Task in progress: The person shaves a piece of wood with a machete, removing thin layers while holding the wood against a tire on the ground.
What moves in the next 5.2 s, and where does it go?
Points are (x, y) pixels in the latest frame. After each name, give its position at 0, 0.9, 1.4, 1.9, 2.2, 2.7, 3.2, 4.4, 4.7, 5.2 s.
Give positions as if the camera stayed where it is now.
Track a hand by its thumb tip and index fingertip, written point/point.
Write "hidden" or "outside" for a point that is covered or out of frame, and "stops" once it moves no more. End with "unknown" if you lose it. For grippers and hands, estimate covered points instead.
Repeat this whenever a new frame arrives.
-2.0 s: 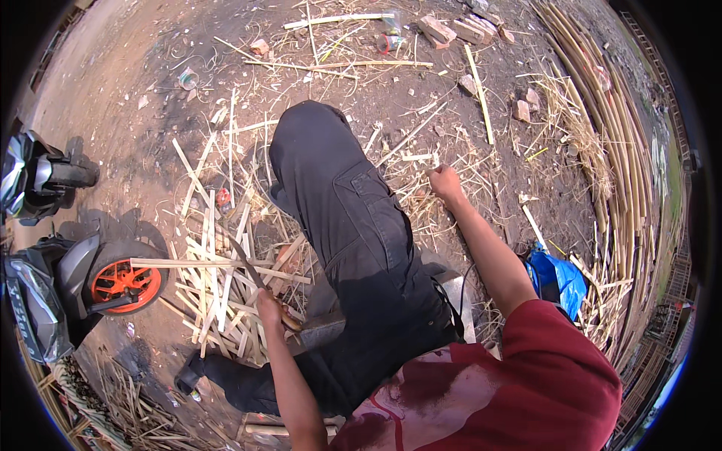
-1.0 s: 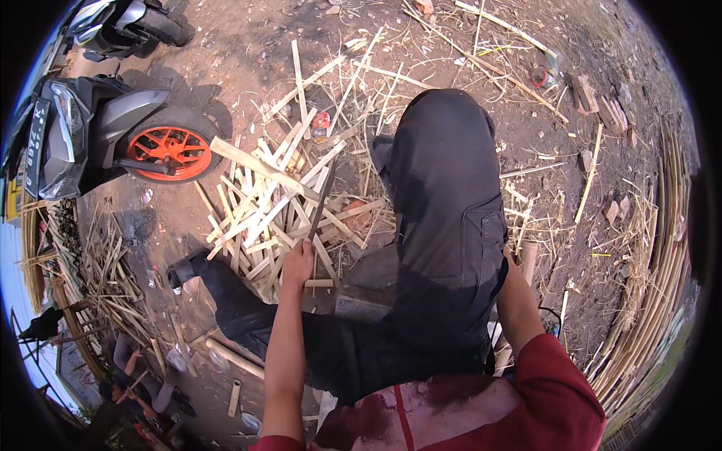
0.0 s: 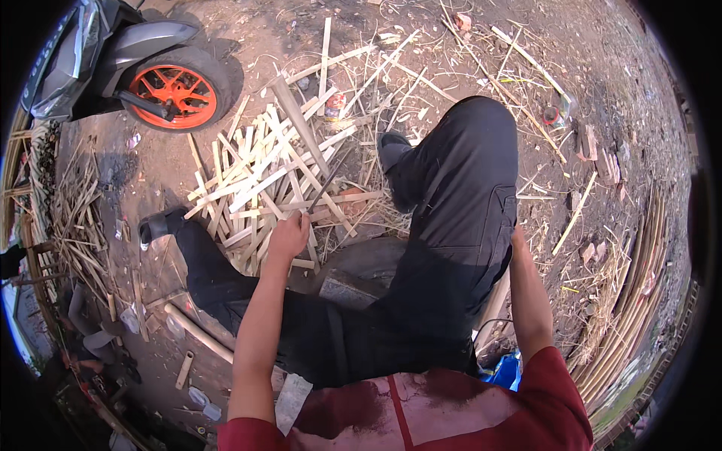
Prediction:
machete with wooden handle: (320, 193) (308, 197) (312, 198) (307, 200) (306, 196) (316, 198) (323, 193) (320, 199) (324, 206) (336, 208)
flat bamboo strip: (301, 126) (298, 127) (315, 119) (288, 145) (275, 144) (291, 133) (314, 104) (286, 125) (306, 124) (336, 123)
gray chunk of brick: (429, 229) (363, 201) (304, 36) (347, 184) (377, 184) (366, 127) (326, 140) (350, 166) (321, 125) (333, 135)
left hand: (306, 213)/(300, 220) (299, 217)/(296, 221) (302, 217)/(299, 225) (298, 218)/(298, 223) (293, 218)/(295, 223) (300, 220)/(302, 226) (310, 217)/(308, 222) (311, 228)/(312, 235) (314, 231)/(314, 234) (322, 233)/(322, 238)
right hand: (490, 194)/(496, 188) (362, 209)/(370, 180) (311, 58)/(319, 13) (349, 190)/(351, 161) (377, 195)/(392, 174) (368, 137)/(386, 109) (330, 153)/(331, 113) (359, 177)/(355, 144) (329, 132)/(327, 86) (339, 145)/(331, 104)

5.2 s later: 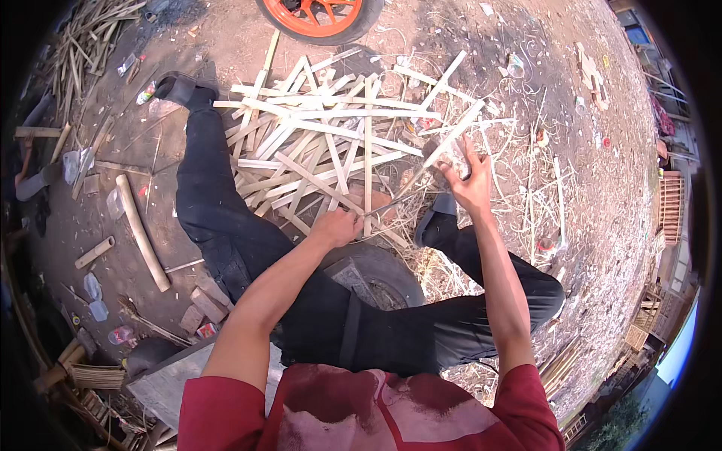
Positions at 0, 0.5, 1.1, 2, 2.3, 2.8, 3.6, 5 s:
machete with wooden handle: (386, 205) (387, 212) (377, 208) (387, 189) (388, 196) (398, 195) (392, 193) (383, 190)
flat bamboo strip: (443, 147) (445, 164) (408, 132) (433, 128) (456, 157) (469, 155) (455, 137) (349, 97)
gray chunk of brick: (448, 159) (422, 223) (414, 190) (566, 153) (639, 172) (437, 216) (652, 152) (439, 166)
left hand: (362, 217)/(351, 218) (360, 220)/(347, 222) (353, 220)/(340, 220) (362, 201)/(350, 200) (363, 209)/(351, 203) (370, 208)/(358, 204) (367, 205)/(356, 201) (386, 86)/(374, 89)
right hand: (446, 170)/(467, 139) (428, 219)/(444, 191) (426, 198)/(448, 172) (575, 165)/(600, 163) (637, 186)/(665, 188) (427, 227)/(448, 208) (648, 186)/(671, 180) (387, 243)/(394, 239)

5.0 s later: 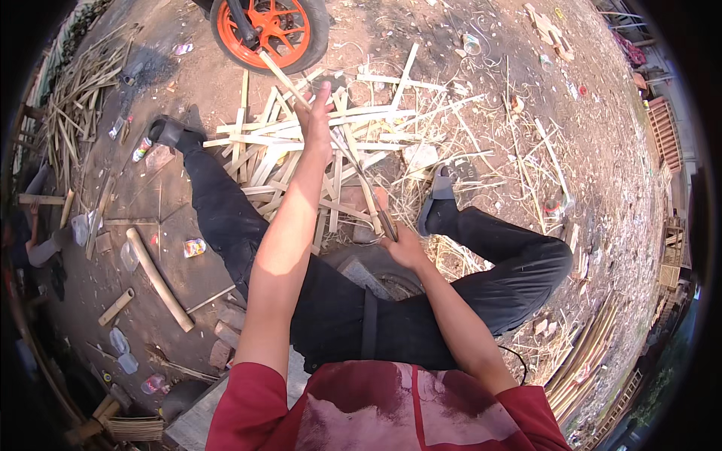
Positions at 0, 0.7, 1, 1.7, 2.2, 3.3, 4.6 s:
machete with wooden handle: (369, 189) (370, 221) (376, 211) (383, 216) (412, 177) (388, 214) (384, 191)
flat bamboo strip: (310, 110) (318, 150) (332, 172) (346, 150) (357, 134) (370, 131) (397, 133)
left hand: (337, 91)/(331, 99) (323, 140)/(327, 154) (331, 157)/(334, 165) (353, 130)/(352, 150) (364, 109)/(364, 122) (328, 66)/(345, 95) (388, 62)/(386, 100)
right hand: (386, 238)/(392, 232) (386, 252)/(393, 250) (407, 249)/(411, 248) (401, 243)/(408, 249) (397, 198)/(403, 215) (392, 211)/(387, 236) (393, 207)/(385, 229)

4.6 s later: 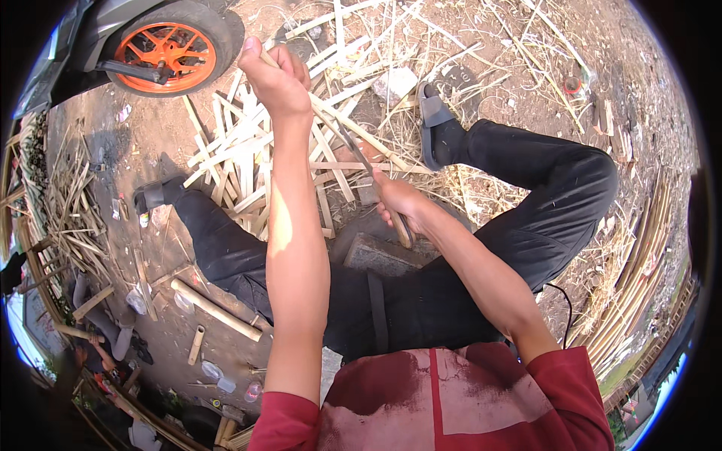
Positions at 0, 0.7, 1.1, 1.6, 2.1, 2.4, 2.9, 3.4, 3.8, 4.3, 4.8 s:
machete with wooden handle: (360, 156) (378, 162) (386, 155) (321, 93) (401, 101) (431, 98) (393, 141) (393, 114) (372, 66) (355, 153) (391, 152)
flat bamboo strip: (314, 108) (331, 125) (321, 131) (278, 138) (226, 150) (242, 161) (216, 265) (270, 196) (293, 139) (311, 117) (338, 134)
left hand: (245, 41)/(279, 78) (289, 63)/(315, 95) (259, 94)/(294, 120) (361, 92)/(360, 96) (115, 172)/(170, 169) (112, 189)/(175, 186) (118, 300)/(165, 293) (179, 189)/(231, 197) (202, 110)/(245, 126) (245, 76)/(275, 107) (281, 65)/(306, 105)
right hand: (377, 169)/(378, 197) (382, 191)/(393, 197) (415, 171)/(418, 166) (377, 61)/(387, 58) (403, 143)/(409, 153) (422, 137)/(423, 151) (396, 167)/(398, 177) (394, 151)/(396, 171) (394, 110)/(393, 141) (384, 174)/(394, 204) (428, 169)/(428, 164)

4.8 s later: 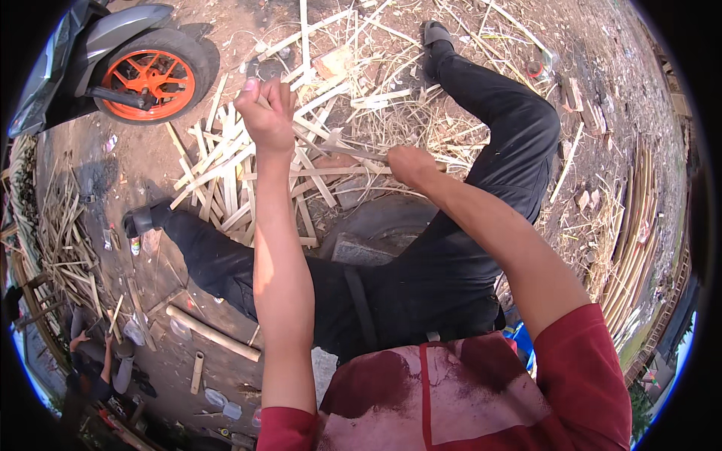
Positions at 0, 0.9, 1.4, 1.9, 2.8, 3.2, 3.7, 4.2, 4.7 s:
machete with wooden handle: (358, 154) (362, 182) (349, 147) (355, 168) (356, 147) (248, 176) (314, 155) (249, 180) (328, 166)
flat bamboo strip: (298, 132) (253, 145) (255, 145) (246, 158) (254, 197) (259, 175) (266, 166) (257, 177) (259, 168)
left hand: (243, 78)/(268, 111) (167, 133)/(206, 137) (170, 133)/(211, 143) (151, 156)/(185, 157) (162, 234)/(186, 235) (166, 193)/(190, 205) (171, 179)/(196, 192) (164, 197)/(187, 207) (155, 189)/(173, 192)
right hand: (395, 164)/(395, 161) (375, 202)/(384, 207) (385, 159)/(389, 158) (390, 188)/(393, 185) (375, 178)/(382, 177) (292, 204)/(317, 224) (327, 176)/(344, 205) (310, 190)/(332, 213) (344, 184)/(358, 205)

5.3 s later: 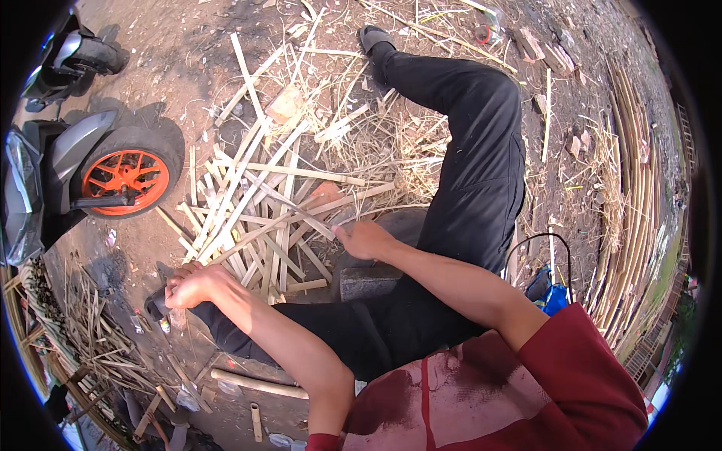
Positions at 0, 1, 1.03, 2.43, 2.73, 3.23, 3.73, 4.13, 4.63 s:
machete with wooden handle: (296, 207) (305, 180) (299, 173) (289, 112) (295, 104) (297, 143) (315, 144) (238, 189) (262, 200)
flat bamboo strip: (250, 238) (220, 271) (222, 271) (278, 209) (262, 240) (260, 227) (261, 224) (270, 210) (277, 206)
left hand: (163, 291)/(176, 286) (153, 371)/(171, 372) (156, 386)/(172, 386) (286, 205)/(279, 207) (223, 227)/(226, 231) (192, 226)/(229, 234) (175, 246)/(209, 247) (195, 219)/(228, 227) (207, 215)/(232, 229)
right hand: (333, 231)/(354, 245) (322, 210)/(337, 233) (314, 207)/(326, 230) (299, 204)/(293, 198) (322, 175)/(325, 186) (326, 192)/(337, 196) (327, 181)/(342, 199) (298, 212)/(314, 246) (309, 222)/(336, 253)

